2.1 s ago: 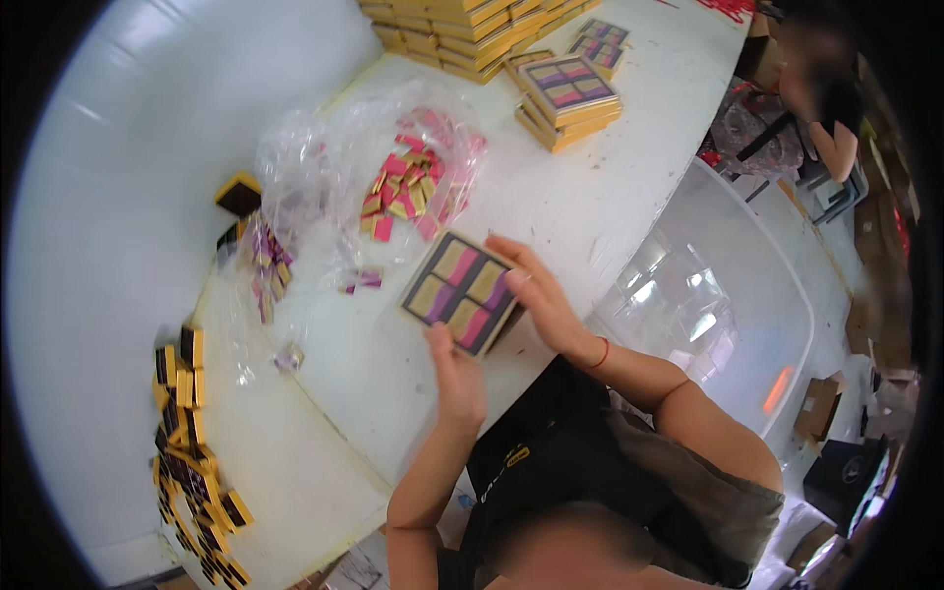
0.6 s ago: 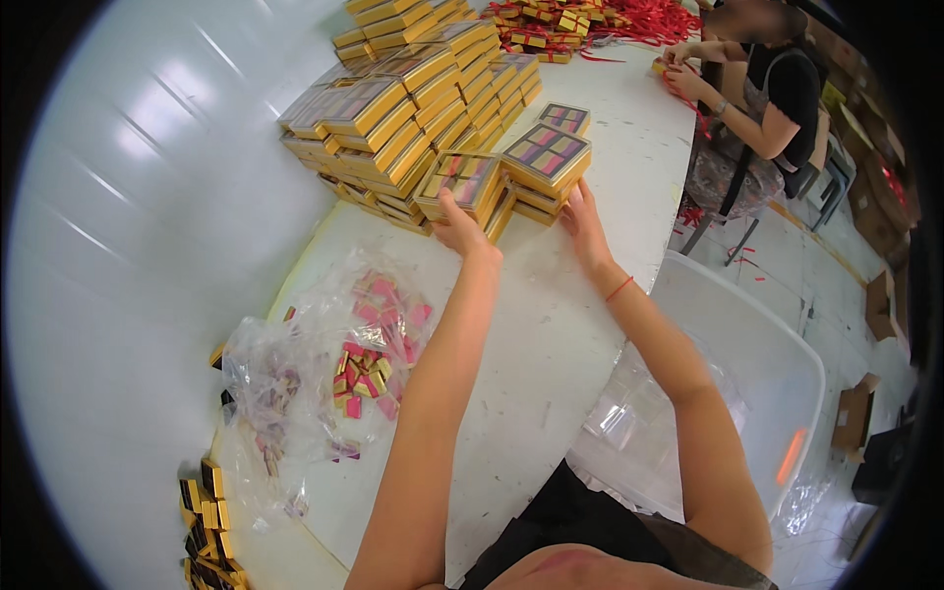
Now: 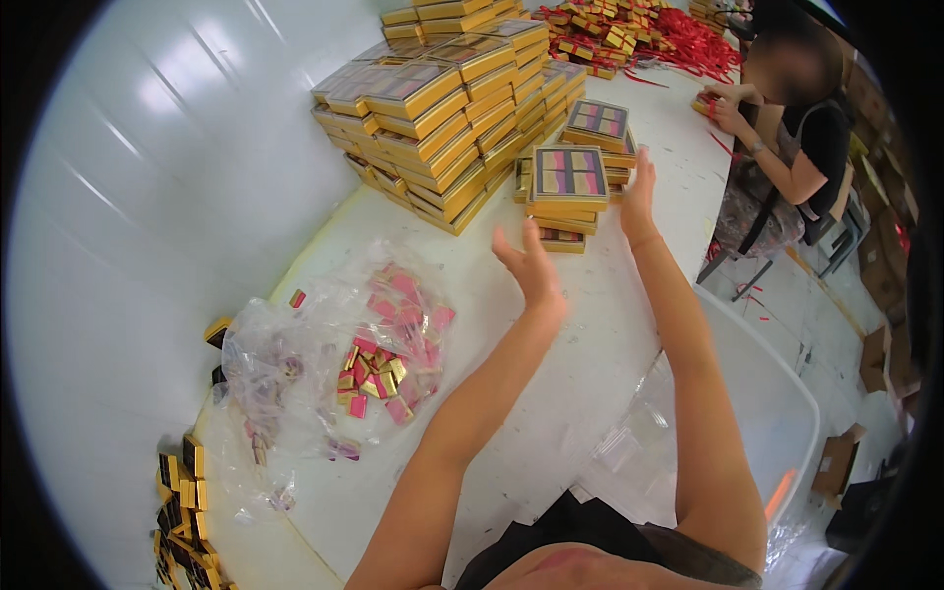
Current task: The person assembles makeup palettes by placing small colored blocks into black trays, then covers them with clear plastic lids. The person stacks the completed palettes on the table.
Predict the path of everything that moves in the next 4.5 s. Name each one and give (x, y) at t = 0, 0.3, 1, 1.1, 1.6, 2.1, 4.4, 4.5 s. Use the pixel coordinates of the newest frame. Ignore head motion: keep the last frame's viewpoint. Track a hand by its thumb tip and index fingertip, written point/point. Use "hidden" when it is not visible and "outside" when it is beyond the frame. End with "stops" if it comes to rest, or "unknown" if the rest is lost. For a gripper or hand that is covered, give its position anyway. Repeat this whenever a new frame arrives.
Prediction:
small stack of lidded gold palettes: (569, 177) (558, 181) (570, 201) (567, 203) (504, 154) (514, 182) stops
stack of lidded gold palettes: (561, 224) (550, 229) (565, 250) (558, 251) (500, 200) (502, 188) stops
lidded gold palette: (524, 178) (514, 176) (489, 262) (479, 276) (495, 388) (597, 250) (627, 150) (627, 150)
left hand: (525, 215)/(503, 223) (520, 202)/(524, 171) (510, 281)/(463, 247) (499, 296)/(445, 264) (514, 418)/(457, 369) (600, 368)/(567, 309) (294, 475)/(266, 464) (250, 478)/(223, 470)
right hand: (636, 155)/(638, 163) (629, 198)/(616, 188) (625, 193)/(592, 194) (619, 199)/(592, 198) (555, 159)/(551, 165) (622, 263)/(646, 240) (532, 206)/(525, 199) (534, 214)/(526, 211)

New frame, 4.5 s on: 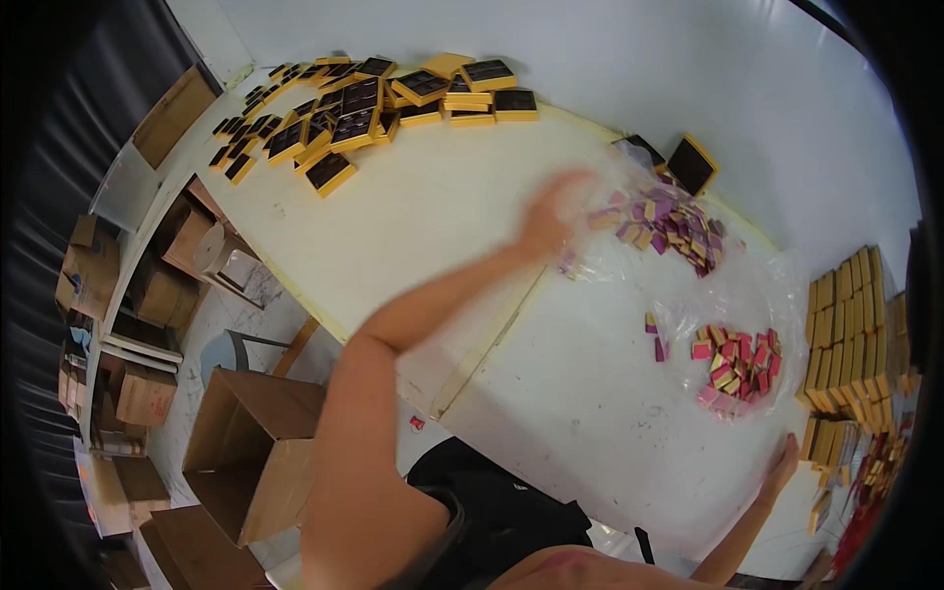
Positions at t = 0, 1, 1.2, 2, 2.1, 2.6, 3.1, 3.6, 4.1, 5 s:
black tray with gold rim: (330, 171) (596, 427) (610, 448) (634, 447) (633, 447) (643, 462) (640, 456) (638, 458) (641, 464) (680, 475)
black tray with gold rim: hidden (355, 142) (334, 187) (558, 419) (556, 417) (588, 424) (588, 437) (588, 437) (588, 437) (622, 456)
black tray with gold rim: hidden hidden hidden hidden hidden hidden (348, 143) (466, 275) (549, 379) (584, 416)
black tray with gold rim: (356, 128) (356, 128) (356, 128) (356, 128) (356, 128) (356, 128) (356, 128) (356, 128) (352, 159) (532, 373)
left hand: (589, 219)/(584, 180) (358, 162)/(357, 152) (380, 183)/(366, 171) (527, 372)/(549, 347) (536, 403)/(550, 350) (556, 432)/(576, 383) (355, 162)/(343, 142) (468, 314)/(465, 309) (373, 174)/(356, 157) (538, 438)/(566, 413)
right hand: (792, 443)/(791, 433) (595, 453)/(616, 423) (607, 469)/(632, 444) (599, 471)/(624, 444) (599, 470)/(621, 442) (613, 483)/(639, 460) (625, 495)/(650, 487) (624, 491)/(647, 482) (622, 490)/(649, 481) (619, 500)/(652, 472)

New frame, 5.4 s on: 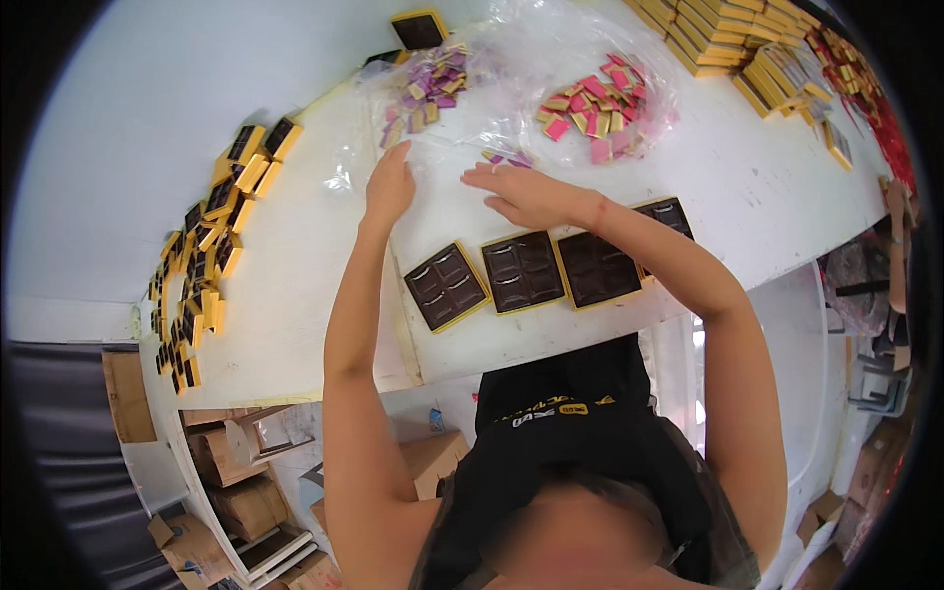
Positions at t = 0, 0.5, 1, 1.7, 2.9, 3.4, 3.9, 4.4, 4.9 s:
purple and gold block: (519, 162) (519, 162) (505, 181) (483, 273) (459, 295) stops
purple and gold block: (397, 197) (399, 203) (377, 205) (375, 198) (423, 286) (425, 285) (417, 282) (422, 289) (422, 289)
left hand: (407, 162)/(409, 145) (400, 213)/(390, 195) (368, 227)/(365, 224) (373, 201)/(368, 193) (435, 307)/(422, 274) (427, 297)/(414, 279) (453, 327)/(386, 276) (460, 337)/(428, 286) (370, 213)/(372, 204)
right hand: (492, 203)/(470, 184) (543, 147)/(548, 129) (513, 184)/(506, 176) (511, 272)/(482, 267) (476, 299)/(455, 280) (459, 300)/(441, 278) (426, 273)/(415, 271) (460, 278)/(447, 269) (502, 164)/(504, 146)

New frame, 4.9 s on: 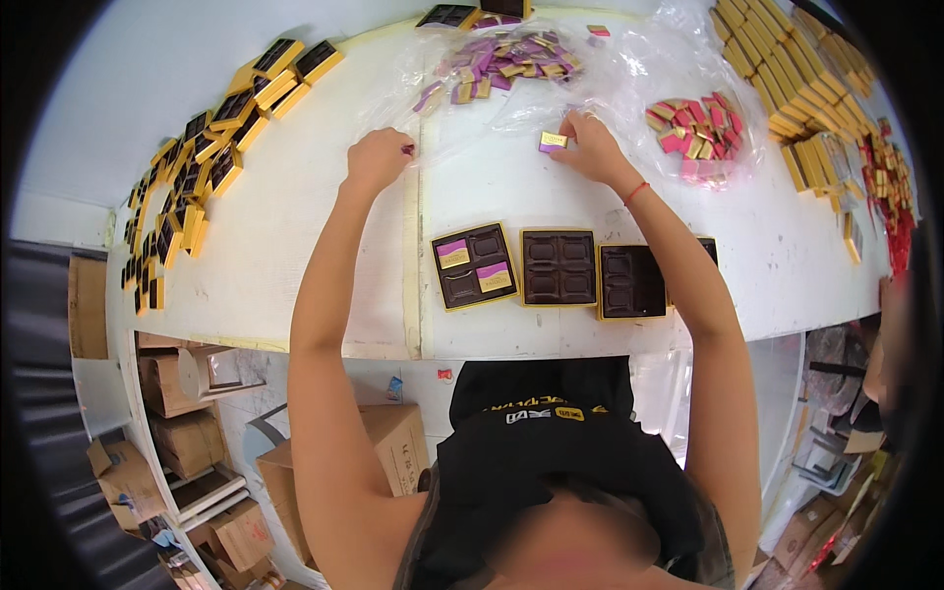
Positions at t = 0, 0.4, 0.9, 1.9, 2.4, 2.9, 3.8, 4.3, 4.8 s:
purple and gold block: (553, 143) (568, 174) (602, 267) (578, 281) (572, 287) stops
purple and gold block: (406, 149) (429, 129) (531, 223) (531, 244) (555, 253) (540, 251) stops
purple and gold block: hidden hidden hidden hidden hidden hidden (531, 159) (632, 257) (623, 263)
purple and gold block: hidden hidden hidden hidden hidden hidden (635, 149) (645, 289) (647, 297)
left hand: (403, 157)/(407, 149) (427, 137)/(425, 129) (518, 230)/(518, 223) (519, 240)/(532, 232) (541, 306)/(549, 248) (495, 146)/(492, 133) (538, 178)/(523, 158) (632, 254)/(624, 243) (613, 260)/(599, 251)
right hand: (557, 151)/(564, 134) (572, 186)/(555, 163) (605, 275)/(602, 256) (585, 294)/(584, 278) (587, 320)/(578, 284) (541, 207)/(532, 191) (615, 157)/(624, 154) (643, 309)/(664, 307) (658, 296)/(653, 289)

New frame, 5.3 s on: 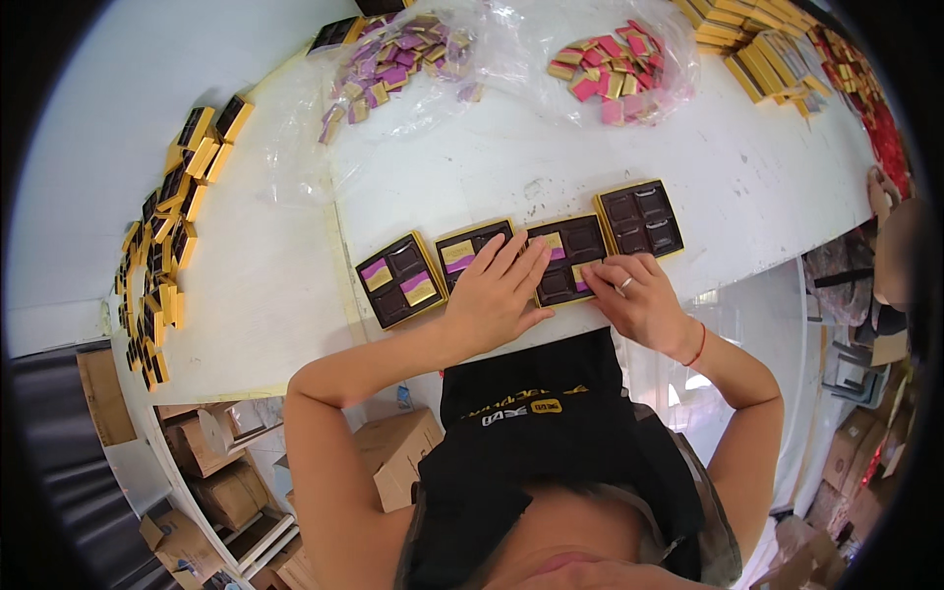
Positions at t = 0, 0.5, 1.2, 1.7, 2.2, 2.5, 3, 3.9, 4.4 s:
purple and gold block: (547, 246) (518, 247) stops
purple and gold block: (586, 276) (562, 276) stops
purple and gold block: hidden hidden (452, 87) (639, 207) (635, 209) (632, 219) (617, 210) stops
purple and gold block: hidden (389, 81) (603, 150) (666, 232) (662, 235) (648, 246) stops
pink and gold block: hidden hidden hidden hidden hidden hidden (566, 73) (606, 226) (608, 242)
pink and gold block: hidden hidden hidden hidden hidden hidden (602, 79) (637, 206) (637, 209)
left hand: (545, 316)/(546, 252) (393, 106)/(387, 91) (471, 98)/(452, 78) (631, 195)/(607, 193) (618, 212)/(610, 201) (615, 246)/(620, 215) (569, 84)/(565, 65) (595, 234)/(605, 210) (604, 268)/(613, 234)
right hand: (601, 299)/(590, 273) (403, 90)/(394, 83) (611, 151)/(593, 138) (665, 235)/(657, 218) (658, 244)/(658, 221) (635, 285)/(642, 244) (600, 79)/(610, 70) (646, 210)/(638, 196) (643, 210)/(637, 196)

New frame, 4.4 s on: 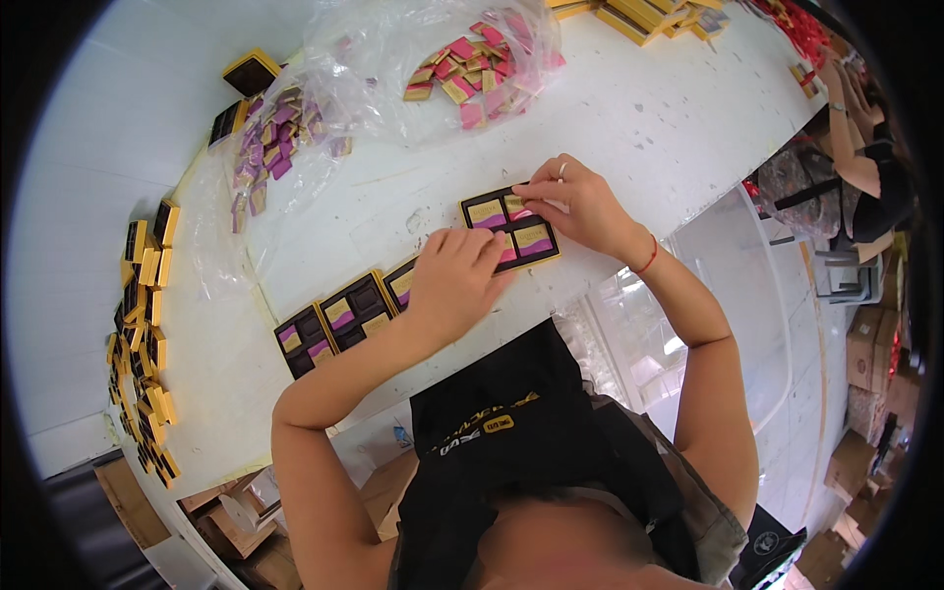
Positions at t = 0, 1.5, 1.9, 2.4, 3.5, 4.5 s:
pink and gold block: hidden (409, 133) (385, 304) (422, 303) (427, 317) (427, 317)
pink and gold block: hidden (468, 128) (436, 261) (448, 264) stops
pink and gold block: hidden hidden hidden hidden (482, 90) (390, 244)
left hand: (507, 275)/(504, 239) (405, 134)/(402, 121) (384, 312)/(374, 287) (425, 317)/(409, 311) (435, 231)/(423, 201) (329, 300)/(321, 287)
right hand: (533, 203)/(520, 191) (468, 117)/(467, 113) (450, 248)/(440, 246) (461, 257)/(450, 251) (475, 88)/(471, 79) (399, 241)/(383, 234)

